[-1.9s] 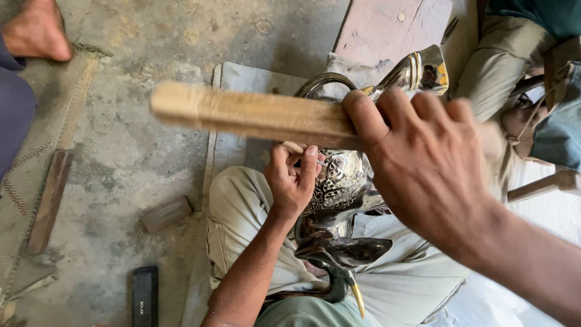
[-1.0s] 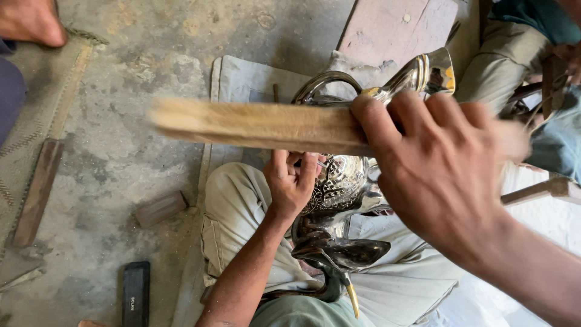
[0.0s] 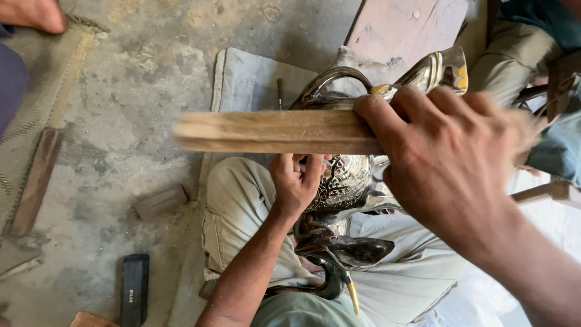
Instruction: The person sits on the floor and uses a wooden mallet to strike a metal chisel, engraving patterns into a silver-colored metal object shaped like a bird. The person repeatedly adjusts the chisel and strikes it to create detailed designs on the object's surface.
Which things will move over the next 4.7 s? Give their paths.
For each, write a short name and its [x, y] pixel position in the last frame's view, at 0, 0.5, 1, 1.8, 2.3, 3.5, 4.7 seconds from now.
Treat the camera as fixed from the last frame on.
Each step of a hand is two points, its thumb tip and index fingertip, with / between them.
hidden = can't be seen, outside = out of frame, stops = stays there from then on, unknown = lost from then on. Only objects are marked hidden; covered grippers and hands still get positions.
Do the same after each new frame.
long wooden mallet stick: [340, 132] [311, 139] [350, 138] [254, 123] [216, 123] [305, 155] [380, 182]
small metal chisel: hidden hidden hidden [277, 154] [269, 154] hidden [291, 179]
left hand: [320, 147]/[315, 147] [285, 155]/[274, 143] [298, 146]/[291, 138] [287, 150]/[282, 153] [279, 150]/[277, 151] [277, 160]/[274, 155] [297, 176]/[294, 171]
right hand: [399, 120]/[377, 101] [400, 143]/[374, 122] [373, 117]/[356, 109] [331, 123]/[328, 115] [318, 120]/[305, 106] [322, 148]/[339, 146] [408, 180]/[406, 164]

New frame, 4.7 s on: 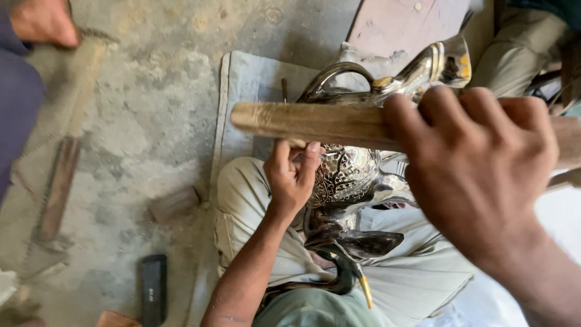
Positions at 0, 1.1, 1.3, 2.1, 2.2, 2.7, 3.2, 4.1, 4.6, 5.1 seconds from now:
long wooden mallet stick: [386, 129] [418, 181] [402, 178] [436, 177] [456, 179] [468, 172] [446, 165] [537, 260] outside [423, 217]
small metal chisel: [307, 146] [339, 204] [335, 202] [328, 197] [326, 196] [325, 194] [322, 196] [245, 211] [327, 211] [324, 216]
left hand: [312, 142]/[309, 139] [350, 224]/[342, 202] [345, 224]/[336, 203] [336, 218]/[333, 189] [335, 216]/[331, 189] [334, 216]/[329, 190] [331, 217]/[326, 189] [259, 216]/[247, 204] [347, 219]/[329, 196] [344, 215]/[329, 214]
right hand: [410, 123]/[408, 110] [461, 220]/[469, 199] [451, 212]/[457, 196] [437, 208]/[442, 191] [428, 209]/[433, 200] [438, 201]/[451, 179] [442, 211]/[448, 193] [476, 299]/[486, 300] [512, 323]/[555, 306] outside

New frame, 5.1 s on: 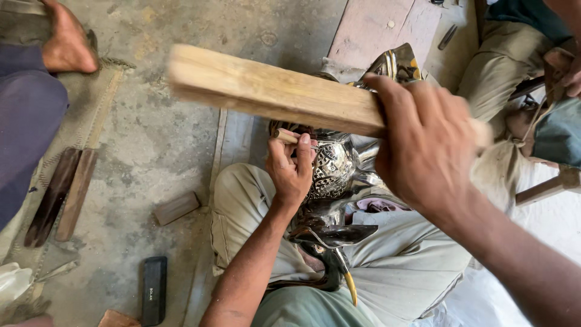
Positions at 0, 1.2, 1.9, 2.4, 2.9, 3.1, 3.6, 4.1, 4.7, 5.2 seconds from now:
long wooden mallet stick: [322, 102] [387, 110] [289, 103] [284, 118] [277, 108] [315, 123] [307, 121] [278, 111] [250, 111] [312, 132]
small metal chisel: [296, 141] [253, 154] [276, 164] [274, 162] [271, 159] [270, 158] [267, 156] [268, 155] [266, 156] [270, 161]
left hand: [307, 138]/[300, 141] [266, 164]/[259, 150] [289, 172]/[280, 164] [286, 168]/[278, 162] [284, 165]/[276, 161] stops
right hand: [397, 120]/[381, 78] [375, 183]/[402, 176] [330, 152]/[345, 131] [342, 124]/[337, 111] [342, 122]/[336, 108] [333, 125]/[333, 108] [329, 121]/[328, 110] [317, 111]/[315, 105] [319, 123]/[313, 109] [330, 134]/[331, 120]

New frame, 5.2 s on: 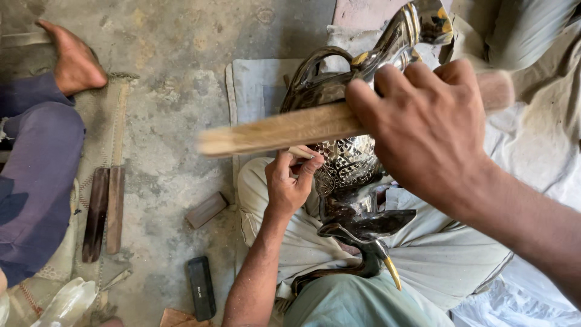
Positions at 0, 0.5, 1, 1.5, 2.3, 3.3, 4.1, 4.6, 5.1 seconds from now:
long wooden mallet stick: [354, 118] [313, 113] [313, 153] [300, 155] [322, 157] [330, 82] [237, 75] [316, 86] [331, 86]
small metal chisel: [307, 155] [304, 162] hidden hidden hidden [283, 143] [284, 139] stops
left hand: [321, 158]/[311, 156] [322, 165]/[311, 161] [325, 169]/[315, 162] [321, 169]/[312, 162] [317, 170]/[308, 162] [299, 148]/[288, 137] [298, 141]/[286, 137] stops
right hand: [376, 118]/[375, 101] [390, 141]/[412, 115] [369, 149]/[387, 133] [374, 140]/[393, 135] [385, 155]/[405, 148] [403, 128]/[398, 85] [333, 81]/[308, 39] [348, 72]/[338, 54] [348, 83]/[335, 55]

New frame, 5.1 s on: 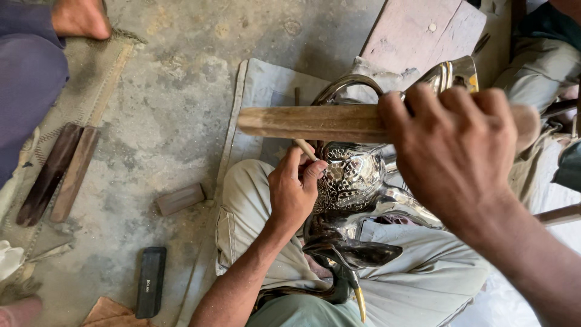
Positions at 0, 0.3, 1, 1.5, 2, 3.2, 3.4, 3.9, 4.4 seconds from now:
long wooden mallet stick: [383, 124] [373, 123] [365, 129] [328, 110] [343, 122] [387, 143] [440, 123] [396, 121] [402, 119]
small metal chisel: [310, 155] [311, 157] [312, 160] [310, 161] [306, 164] [332, 165] [332, 164] [330, 168] [330, 170]
left hand: [324, 159]/[311, 153] [325, 163]/[313, 156] [326, 164]/[314, 159] [325, 167]/[313, 161] [323, 173]/[314, 163] [342, 179]/[332, 164] [341, 177]/[330, 162] [340, 180]/[330, 165] [339, 182]/[330, 166]
right hand: [401, 126]/[397, 98] [401, 124]/[404, 107] [405, 126]/[404, 108] [401, 133]/[403, 114] [427, 171]/[432, 152] [430, 182]/[459, 174] [423, 170]/[463, 166] [423, 181]/[452, 171] [424, 176]/[445, 171]

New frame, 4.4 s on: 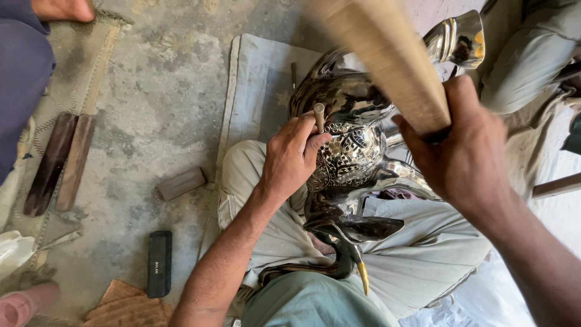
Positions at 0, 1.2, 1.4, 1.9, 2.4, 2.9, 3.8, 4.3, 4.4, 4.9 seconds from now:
long wooden mallet stick: [392, 56] [364, 77] [381, 114] [454, 94] [527, 249] [547, 259] [386, 194] [377, 254] [359, 250] [385, 244]
small metal chisel: [320, 123] [321, 124] [321, 126] [282, 123] [253, 178] [302, 187] [330, 208] hidden hidden hidden
left hand: [329, 135]/[320, 118] [328, 136]/[321, 118] [328, 136]/[321, 119] [301, 131]/[291, 121] [268, 181]/[258, 172] [316, 193]/[306, 182] [341, 211]/[336, 206] [327, 209]/[322, 200] stops
right hand: [418, 118]/[440, 110] [420, 117]/[444, 108] [432, 129]/[445, 126] [432, 175]/[468, 176] [476, 251]/[478, 256] [490, 264]/[489, 269] [437, 250]/[467, 239] [435, 259]/[439, 255] [424, 263]/[432, 257] [426, 256]/[426, 243]

